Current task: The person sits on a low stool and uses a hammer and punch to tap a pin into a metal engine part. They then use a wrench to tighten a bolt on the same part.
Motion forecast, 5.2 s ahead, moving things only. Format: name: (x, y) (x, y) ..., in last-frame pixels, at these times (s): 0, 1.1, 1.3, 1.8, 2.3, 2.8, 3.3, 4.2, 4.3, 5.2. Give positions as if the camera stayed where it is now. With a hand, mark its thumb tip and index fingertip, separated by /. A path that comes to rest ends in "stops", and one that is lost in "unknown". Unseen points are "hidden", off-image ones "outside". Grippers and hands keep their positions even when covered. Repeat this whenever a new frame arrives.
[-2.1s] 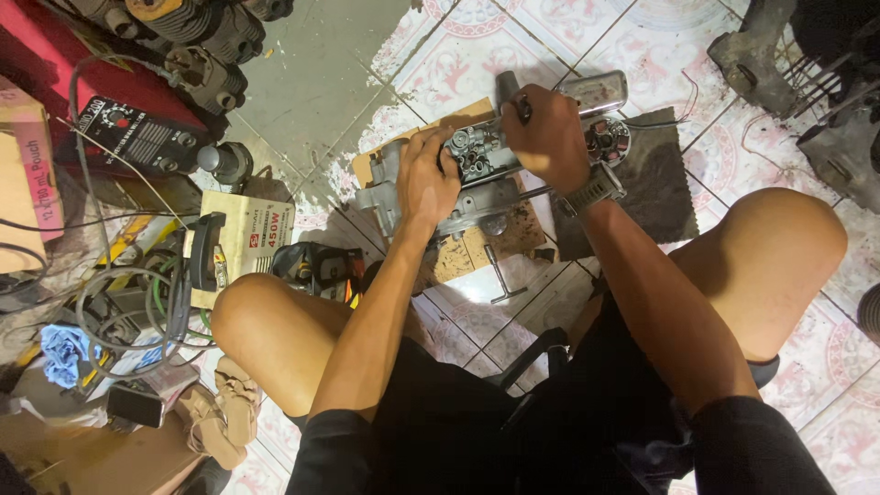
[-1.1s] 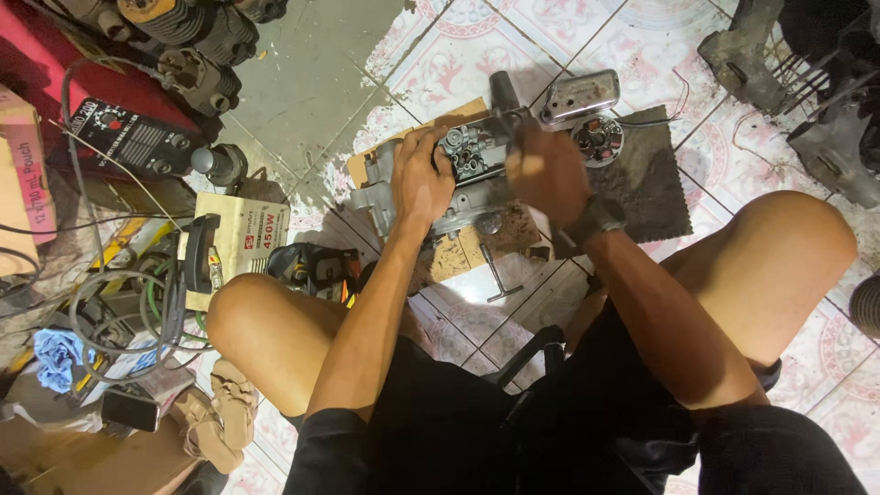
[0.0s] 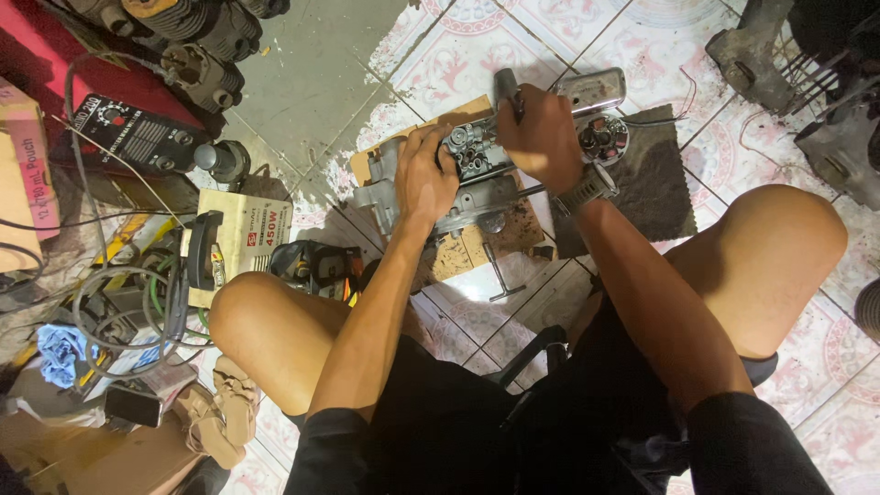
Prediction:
steel open-end wrench: (518, 106) (531, 114) (529, 110) (517, 110) (517, 138) (527, 119) (515, 109) (537, 112) (534, 112) (501, 146)
right hand: (504, 99)/(508, 116) (516, 106)/(521, 120) (514, 103)/(515, 125) (503, 107)/(510, 123) (507, 161)/(507, 156) (514, 113)/(515, 126) (502, 108)/(512, 128) (521, 105)/(518, 113) (521, 106)/(517, 108) (507, 152)/(514, 156)

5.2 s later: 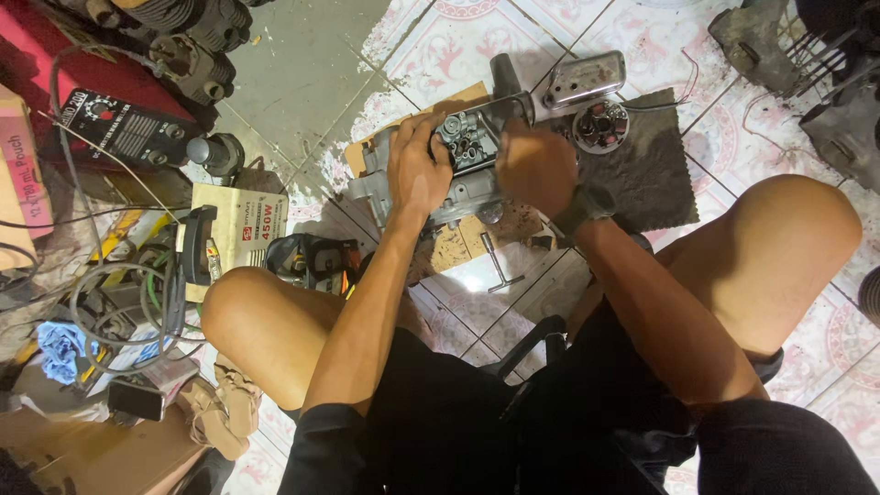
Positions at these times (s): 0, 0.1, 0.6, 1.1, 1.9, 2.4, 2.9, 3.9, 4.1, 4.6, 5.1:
steel open-end wrench: (495, 135) (493, 134) (532, 103) (511, 96) (531, 103) (516, 98) (509, 99) (530, 91) (528, 79) (521, 78) (511, 108)
right hand: (501, 140)/(508, 145) (503, 142)/(505, 156) (515, 93)/(516, 112) (489, 92)/(495, 116) (526, 101)/(526, 100) (502, 96)/(503, 98) (494, 97)/(497, 100) (521, 89)/(524, 98) (515, 73)/(522, 82) (508, 75)/(517, 82) (503, 105)/(506, 102)

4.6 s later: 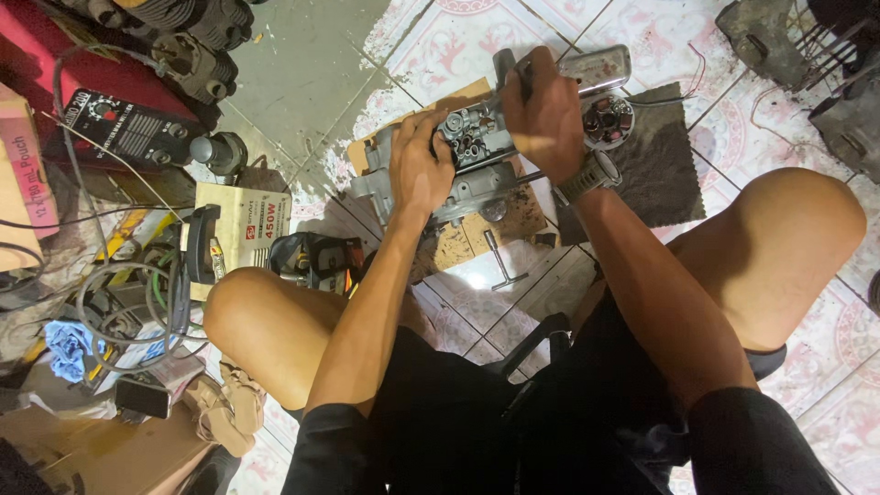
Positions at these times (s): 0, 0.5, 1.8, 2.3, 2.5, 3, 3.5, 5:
steel open-end wrench: (524, 73) (515, 104) (525, 97) (517, 96) (517, 92) (510, 122) (516, 115) (512, 102)
right hand: (511, 70)/(520, 77) (507, 101)/(509, 97) (512, 93)/(513, 95) (500, 93)/(504, 98) (502, 92)/(505, 98) (511, 142)/(508, 144) (533, 128)/(530, 121) (540, 112)/(520, 99)

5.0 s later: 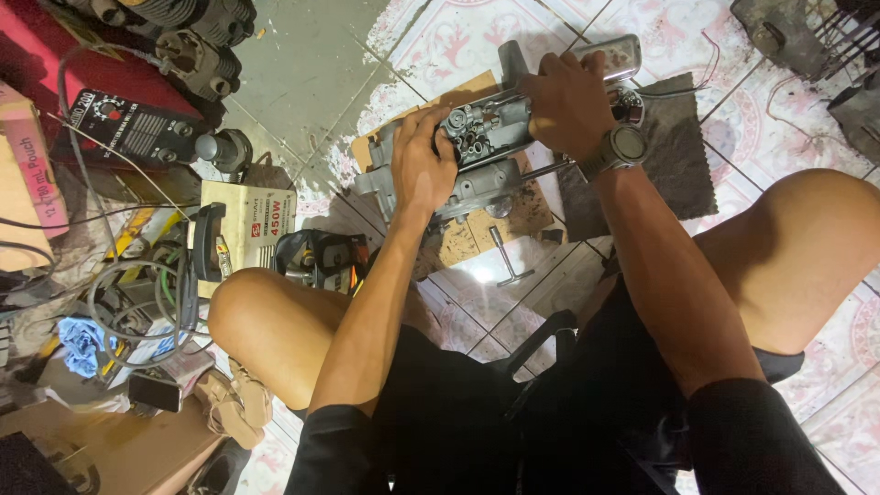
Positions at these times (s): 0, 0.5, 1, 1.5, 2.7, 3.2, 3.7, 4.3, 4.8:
right hand: (545, 106)/(523, 92) (534, 97)/(517, 88) (524, 116)/(521, 101) (531, 104)/(516, 96) (510, 108)/(512, 110) (516, 104)/(516, 108) (535, 117)/(517, 115) (522, 109)/(508, 101) (522, 106)/(511, 96)

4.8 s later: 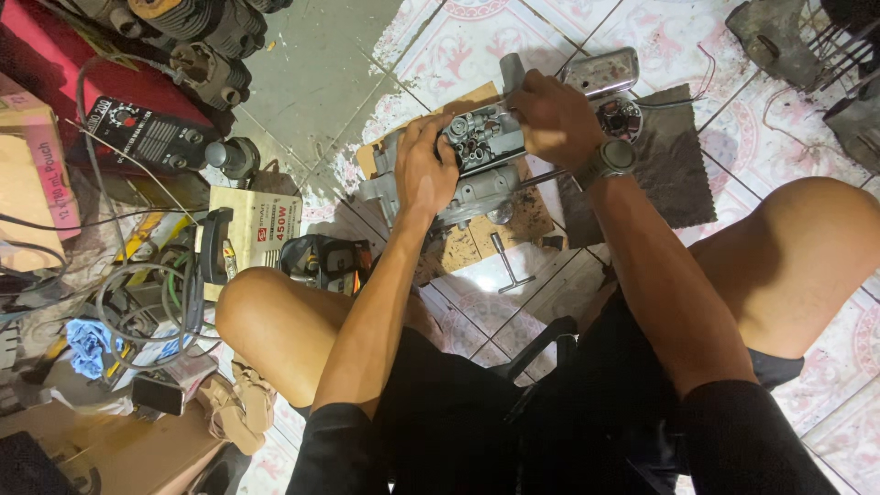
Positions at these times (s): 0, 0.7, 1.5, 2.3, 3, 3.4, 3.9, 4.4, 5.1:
right hand: (521, 113)/(510, 104) (523, 114)/(513, 113) (527, 123)/(514, 124) (522, 111)/(508, 106) (526, 131)/(511, 119) (523, 118)/(512, 123) (506, 110)/(502, 119) (522, 114)/(508, 114) (528, 109)/(520, 117)

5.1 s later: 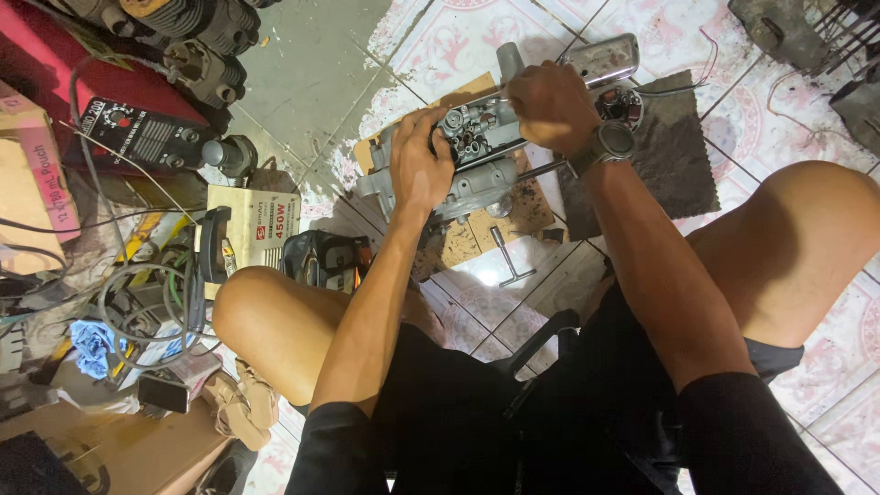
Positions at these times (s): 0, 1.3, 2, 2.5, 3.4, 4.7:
right hand: (524, 100)/(516, 108) (505, 99)/(499, 97) (513, 108)/(511, 118) (514, 105)/(499, 104) (510, 112)/(515, 117) (505, 106)/(497, 105)

